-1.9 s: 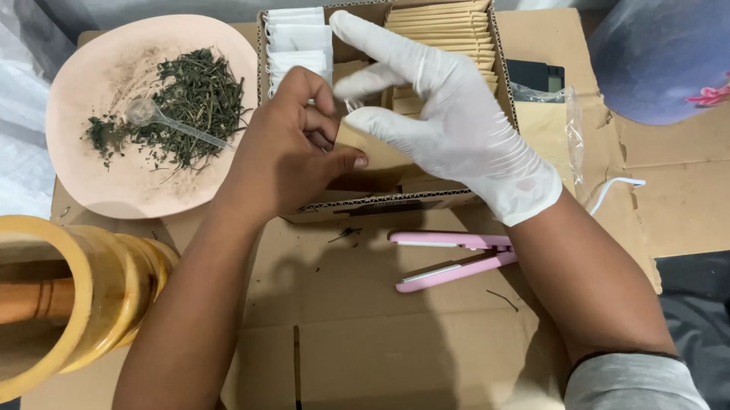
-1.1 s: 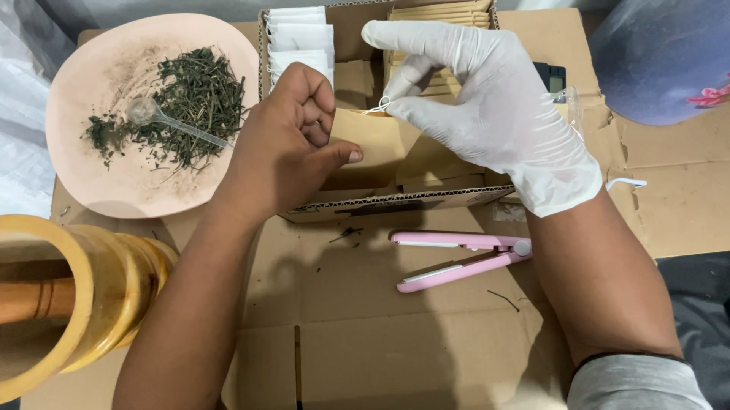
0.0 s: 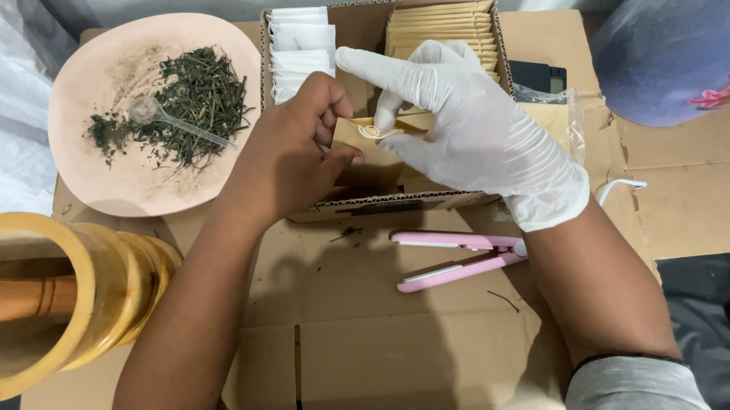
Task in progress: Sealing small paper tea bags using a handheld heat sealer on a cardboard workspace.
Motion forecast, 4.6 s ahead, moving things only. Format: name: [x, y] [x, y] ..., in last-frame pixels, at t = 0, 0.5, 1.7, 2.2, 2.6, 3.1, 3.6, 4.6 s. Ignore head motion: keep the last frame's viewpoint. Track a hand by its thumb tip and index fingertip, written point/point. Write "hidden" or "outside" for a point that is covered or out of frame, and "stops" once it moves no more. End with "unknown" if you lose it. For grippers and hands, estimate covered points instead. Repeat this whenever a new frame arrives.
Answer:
white tea bag with string: [374, 132] [374, 127] [369, 123] [370, 122] [368, 117] [366, 110] [364, 118] hidden
left hand: [353, 157]/[341, 121] [354, 153]/[341, 120] [356, 132]/[355, 130] [368, 148]/[362, 123] [371, 142]/[360, 126] [361, 128]/[351, 121] [360, 131]/[350, 125] [373, 147]/[358, 143]
right hand: [388, 131]/[342, 60] [387, 122]/[339, 58] [369, 122]/[345, 60] [390, 131]/[337, 68] [390, 128]/[339, 63] [371, 116]/[348, 45] [366, 125]/[339, 46] [387, 113]/[334, 78]

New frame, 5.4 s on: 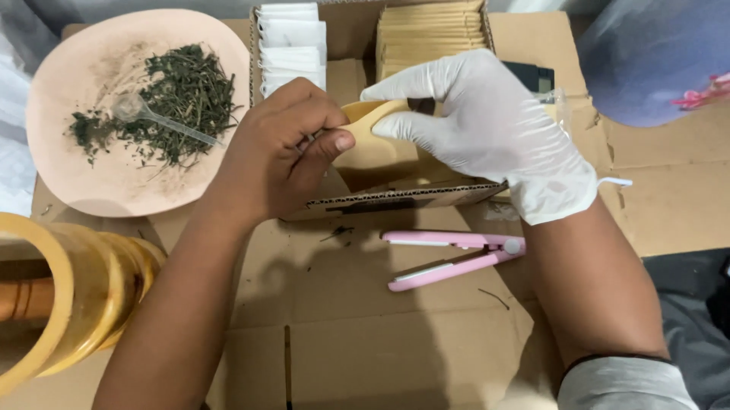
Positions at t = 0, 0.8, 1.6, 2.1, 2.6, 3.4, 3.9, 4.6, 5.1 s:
brown paper pouch: [374, 137] [370, 111] [376, 102] [360, 130] [364, 139] [359, 128] [372, 112] [363, 125] [372, 122]
left hand: [346, 133]/[335, 147] [352, 135]/[320, 66] [347, 142]/[326, 102] [365, 157]/[343, 125] [358, 149]/[341, 146] [359, 146]/[329, 61] [345, 158]/[338, 96] [353, 152]/[346, 98] [361, 153]/[361, 105]
right hand: [377, 122]/[363, 97] [398, 119]/[401, 127] [403, 110]/[399, 115] [388, 141]/[381, 135] [385, 147]/[381, 146] [394, 133]/[388, 136] [398, 125]/[399, 127] [383, 157]/[372, 140] [387, 144]/[373, 126]

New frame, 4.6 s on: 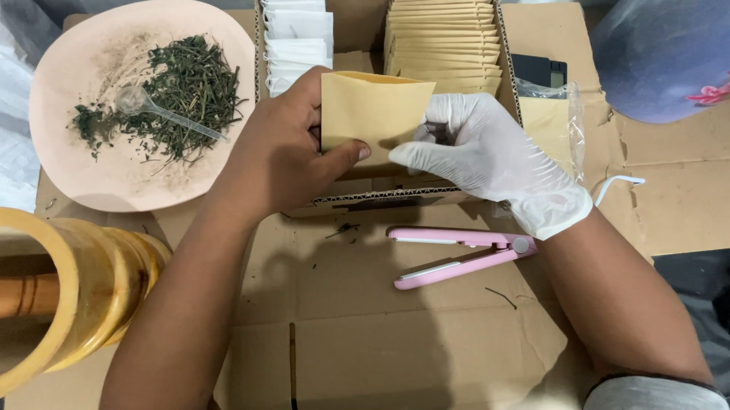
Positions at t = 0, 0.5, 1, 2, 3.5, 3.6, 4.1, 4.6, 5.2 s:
pink handheld heat sealer: [465, 251] [465, 251] [465, 251] [468, 248] [463, 73] [458, 86] [455, 84] [453, 89] [533, 188]
left hand: [361, 148]/[355, 93] [369, 150]/[369, 100] [368, 138]/[329, 153] [371, 134]/[339, 149] [347, 132]/[338, 129] [348, 132]/[340, 130] [350, 134]/[355, 129] [343, 129]/[341, 129] [349, 128]/[313, 132]
right hand: [392, 154]/[381, 136] [395, 141]/[382, 122] [432, 128]/[441, 95] [542, 228]/[440, 187] [417, 96]/outside [405, 104]/[431, 6] [374, 105]/[410, 30] [369, 108]/[388, 57] [462, 226]/[461, 154]

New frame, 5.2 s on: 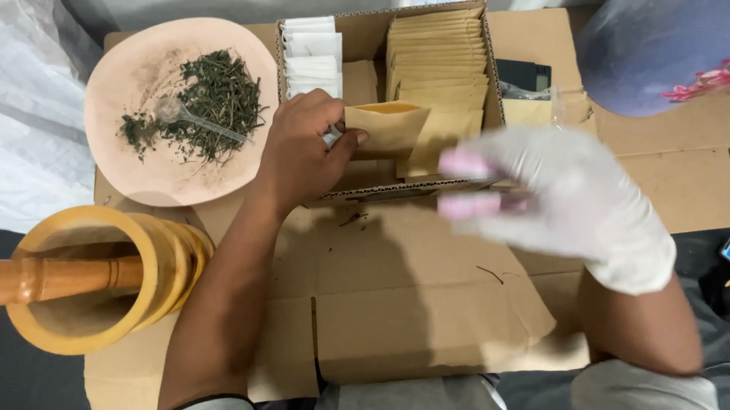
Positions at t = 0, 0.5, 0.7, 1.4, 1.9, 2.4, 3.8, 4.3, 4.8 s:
brown paper pouch: [383, 130] [385, 135] [384, 133] [395, 118] [389, 130] [382, 146] [388, 138] stops
pink handheld heat sealer: [502, 186] [464, 228] stops
left hand: [360, 135]/[330, 139] [361, 139]/[352, 141] [362, 138]/[346, 142] [372, 140]/[360, 124] [365, 134]/[370, 117] [357, 139]/[364, 125] [375, 127]/[374, 115] [375, 124]/[370, 110] [381, 121]/[372, 106]
right hand: [450, 214]/[448, 159] [425, 253]/[423, 212] [418, 255]/[418, 210] [422, 105]/[433, 95] [405, 114]/[409, 104] [396, 128]/[399, 114] [399, 125]/[406, 101] [398, 122]/[409, 101] [401, 118]/[409, 99]

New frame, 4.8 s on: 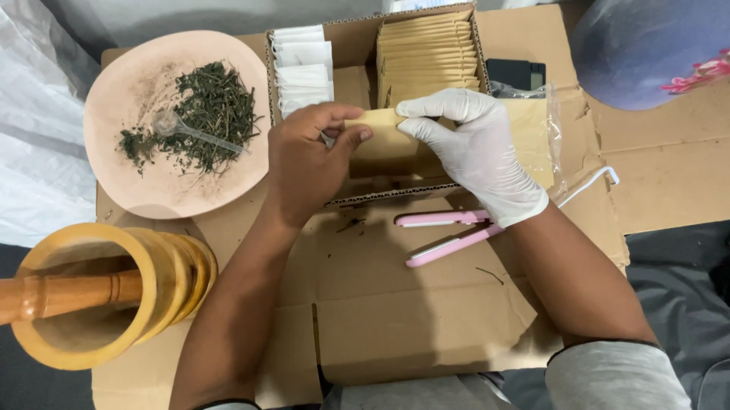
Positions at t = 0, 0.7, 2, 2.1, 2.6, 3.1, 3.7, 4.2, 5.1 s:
left hand: [371, 128]/[361, 114] [362, 130]/[357, 116] [376, 133]/[379, 135] [375, 133]/[379, 135] [370, 133]/[373, 130] [377, 138]/[378, 138] [351, 139]/[350, 145] [354, 136]/[355, 139] [359, 145]/[348, 150]
right hand: [391, 124]/[398, 105] [388, 126]/[395, 109] [387, 132]/[387, 124] [390, 132]/[391, 124] [391, 131]/[393, 118] [383, 143]/[385, 135] [388, 137]/[389, 133] [386, 138]/[386, 137] [448, 168]/[447, 144]

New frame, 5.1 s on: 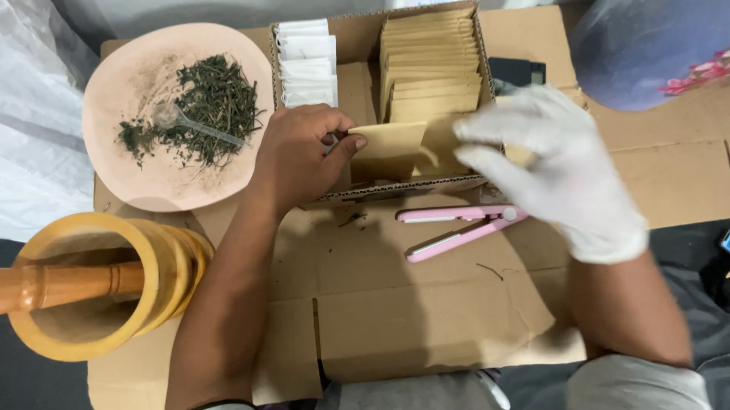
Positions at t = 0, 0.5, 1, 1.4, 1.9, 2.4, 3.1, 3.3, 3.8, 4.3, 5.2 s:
pink handheld heat sealer: [462, 224] [469, 234] [502, 134] [446, 117] [440, 120] [441, 121] stops
left hand: [365, 137]/[354, 142] [365, 135]/[350, 144] [365, 138]/[356, 145] [367, 137]/[360, 137] [366, 136]/[357, 138] [365, 137]/[358, 135] [374, 143]/[359, 128] [386, 154]/[367, 116] [386, 144]/[373, 125] [385, 150]/[371, 99] [386, 161]/[376, 149]
right hand: [456, 160]/[456, 135] [453, 262]/[449, 204] [466, 162]/[450, 105] [395, 144]/[415, 91] [391, 145]/[414, 96] [399, 135]/[415, 103] [406, 130]/[425, 119] [407, 130]/[429, 122] [397, 143]/[424, 124] stops

